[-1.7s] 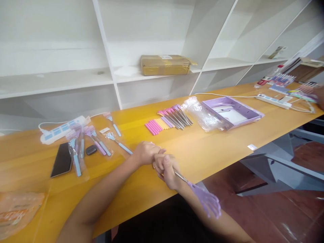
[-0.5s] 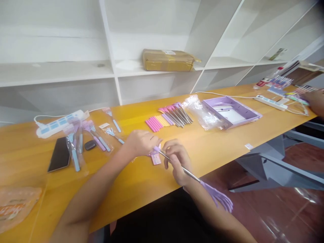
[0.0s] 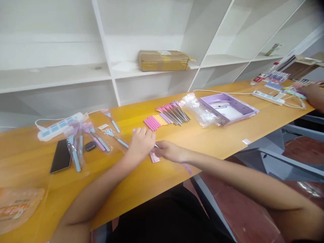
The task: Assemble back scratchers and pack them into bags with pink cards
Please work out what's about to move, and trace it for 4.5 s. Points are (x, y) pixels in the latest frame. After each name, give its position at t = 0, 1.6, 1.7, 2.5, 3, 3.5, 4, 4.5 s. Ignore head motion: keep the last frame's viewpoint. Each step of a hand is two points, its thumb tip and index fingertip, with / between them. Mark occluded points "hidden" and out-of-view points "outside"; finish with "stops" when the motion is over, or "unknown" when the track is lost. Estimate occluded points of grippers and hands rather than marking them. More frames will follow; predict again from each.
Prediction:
purple claw back scratcher with metal shaft: (175, 157) (259, 123) (231, 128) (187, 136) (164, 141) (182, 100) (176, 109) (178, 109)
purple handle grip: (143, 136) (131, 187) (124, 159) (152, 165) (153, 154) (151, 161) (154, 165) (155, 165)
left hand: (149, 137)/(150, 143) (143, 192)/(127, 194) (141, 166)/(127, 172) (157, 165)/(148, 172) (160, 154)/(156, 164) (156, 161)/(158, 164) (158, 166)/(160, 169) (158, 166)/(160, 169)
right hand: (153, 150)/(153, 154) (245, 111)/(237, 119) (234, 119)/(229, 125) (181, 128)/(187, 130) (173, 133)/(172, 132) (181, 106)/(179, 109) (177, 108)/(177, 108) (176, 109)/(176, 110)

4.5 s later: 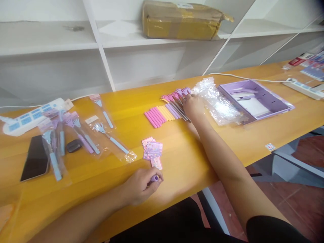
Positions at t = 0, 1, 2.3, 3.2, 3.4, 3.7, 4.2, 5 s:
purple claw back scratcher with metal shaft: (189, 99) (199, 103) hidden hidden hidden hidden hidden hidden
purple handle grip: (154, 179) (144, 173) (174, 110) (173, 112) (173, 112) (173, 112) (173, 112) hidden
purple claw back scratcher with metal shaft: (77, 132) (77, 132) (77, 132) (77, 132) (77, 132) (77, 132) (77, 132) (72, 136)
purple handle grip: (87, 145) (87, 145) (87, 145) (87, 145) (87, 145) (87, 145) (87, 145) (77, 153)
clear plastic bag: (80, 136) (80, 136) (80, 136) (80, 136) (80, 136) (80, 136) (80, 136) (73, 139)
left hand: (159, 181)/(161, 184) (139, 154)/(147, 166) (145, 158)/(156, 170) (147, 160)/(156, 169) (148, 159)/(153, 166) (82, 125)/(84, 128) (78, 128)/(69, 126) (75, 129)/(71, 136)
right hand: (186, 99)/(185, 99) (147, 190)/(133, 161) (175, 119)/(162, 99) (176, 116)/(169, 97) (172, 125)/(168, 126) (157, 146)/(156, 151) (164, 137)/(161, 143) (168, 128)/(159, 118)

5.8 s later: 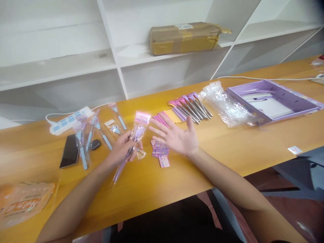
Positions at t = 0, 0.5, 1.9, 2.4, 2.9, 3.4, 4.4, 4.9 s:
purple claw back scratcher with metal shaft: (130, 151) (137, 154) (142, 154) (144, 154) (137, 154) (166, 152) stops
purple handle grip: (119, 171) (125, 173) (126, 177) (126, 178) (132, 175) (159, 167) (154, 166) (153, 164)
clear plastic bag: (131, 148) (138, 151) (145, 152) (148, 151) (141, 148) (172, 140) (232, 99) (228, 103)
pink card: (142, 119) (149, 128) (160, 135) (160, 135) (162, 147) stops
left hand: (138, 144)/(139, 141) (142, 150)/(143, 129) (145, 156)/(147, 133) (146, 157)/(150, 135) (142, 147)/(144, 140) (158, 174)/(166, 172) (160, 164)/(157, 172) (162, 163)/(158, 169)
right hand: (175, 122)/(156, 113) (189, 117)/(158, 117) (164, 132)/(164, 130) (164, 130)/(167, 129) (164, 140)/(161, 132) (179, 118)/(173, 125) (238, 92)/(239, 92) (186, 127)/(185, 126)

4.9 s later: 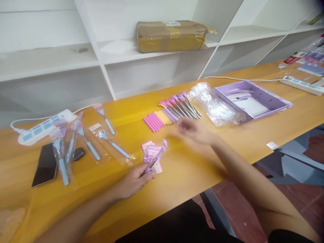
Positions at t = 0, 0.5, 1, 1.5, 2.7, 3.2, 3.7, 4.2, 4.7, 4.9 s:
purple claw back scratcher with metal shaft: (155, 159) (169, 183) (169, 187) (174, 193) (174, 190) (180, 200) (290, 179) (198, 95) (186, 103) (186, 104)
purple handle grip: (145, 173) (148, 177) (151, 182) (151, 184) (148, 179) (149, 181) (125, 163) (130, 166) stops
left hand: (154, 172)/(150, 178) (152, 176)/(151, 179) (147, 172)/(145, 180) (147, 173)/(145, 182) (141, 167)/(139, 176) (144, 167)/(140, 176) (123, 157)/(123, 164) (131, 160)/(129, 167) stops
right hand: (178, 130)/(176, 128) (152, 180)/(165, 186) (155, 183)/(167, 190) (162, 188)/(174, 198) (151, 177)/(161, 190) (160, 185)/(170, 201) (249, 160)/(237, 171) (198, 100)/(199, 97) (181, 106)/(180, 104) (181, 106)/(179, 105)

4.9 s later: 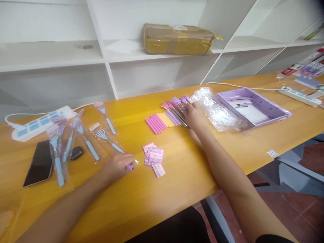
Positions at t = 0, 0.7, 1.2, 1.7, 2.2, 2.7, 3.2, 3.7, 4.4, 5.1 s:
purple handle grip: (130, 167) (125, 152) (141, 168) (145, 172) (142, 174) (171, 118) (173, 119) (173, 119) (173, 119) hidden
back scratcher with purple claw and handle: hidden hidden hidden hidden hidden hidden hidden hidden (59, 150) (47, 127)
clear plastic bag: hidden hidden hidden hidden hidden hidden hidden hidden (59, 147) (35, 114)
left hand: (133, 161)/(128, 169) (132, 159)/(136, 149) (143, 159)/(146, 164) (146, 163)/(151, 170) (142, 163)/(151, 171) (140, 161)/(156, 178) (141, 163)/(155, 179) (66, 130)/(67, 130) (59, 132)/(58, 135) (42, 119)/(31, 124)
right hand: (184, 110)/(182, 108) (177, 113)/(175, 112) (145, 185)/(134, 159) (149, 196)/(132, 166) (147, 193)/(131, 162) (171, 129)/(160, 111) (172, 118)/(168, 109) (158, 147)/(155, 149) (161, 144)/(159, 146) (165, 138)/(160, 137)

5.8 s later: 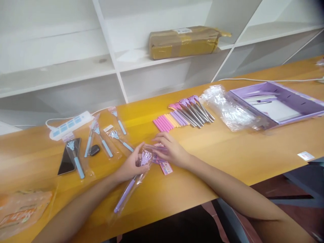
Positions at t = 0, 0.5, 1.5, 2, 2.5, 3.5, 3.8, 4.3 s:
back scratcher with purple claw and handle: (133, 182) (135, 178) (133, 178) (131, 175) (159, 155) (156, 154) (155, 153) (158, 170)
clear plastic bag: (135, 180) (137, 176) (135, 177) (133, 172) (170, 144) (214, 115) (226, 107) (226, 107)
pink card: (151, 148) (154, 145) (159, 149) (164, 150) (164, 151) stops
left hand: (152, 166)/(146, 143) (151, 170)/(155, 155) (150, 172)/(154, 149) (147, 167)/(149, 152) (152, 173)/(154, 172) (151, 163)/(152, 168) (151, 163)/(150, 166) (144, 162)/(147, 163)
right hand: (155, 150)/(152, 142) (157, 149)/(154, 145) (162, 145)/(162, 148) (166, 139)/(167, 142) (181, 124)/(178, 129) unknown

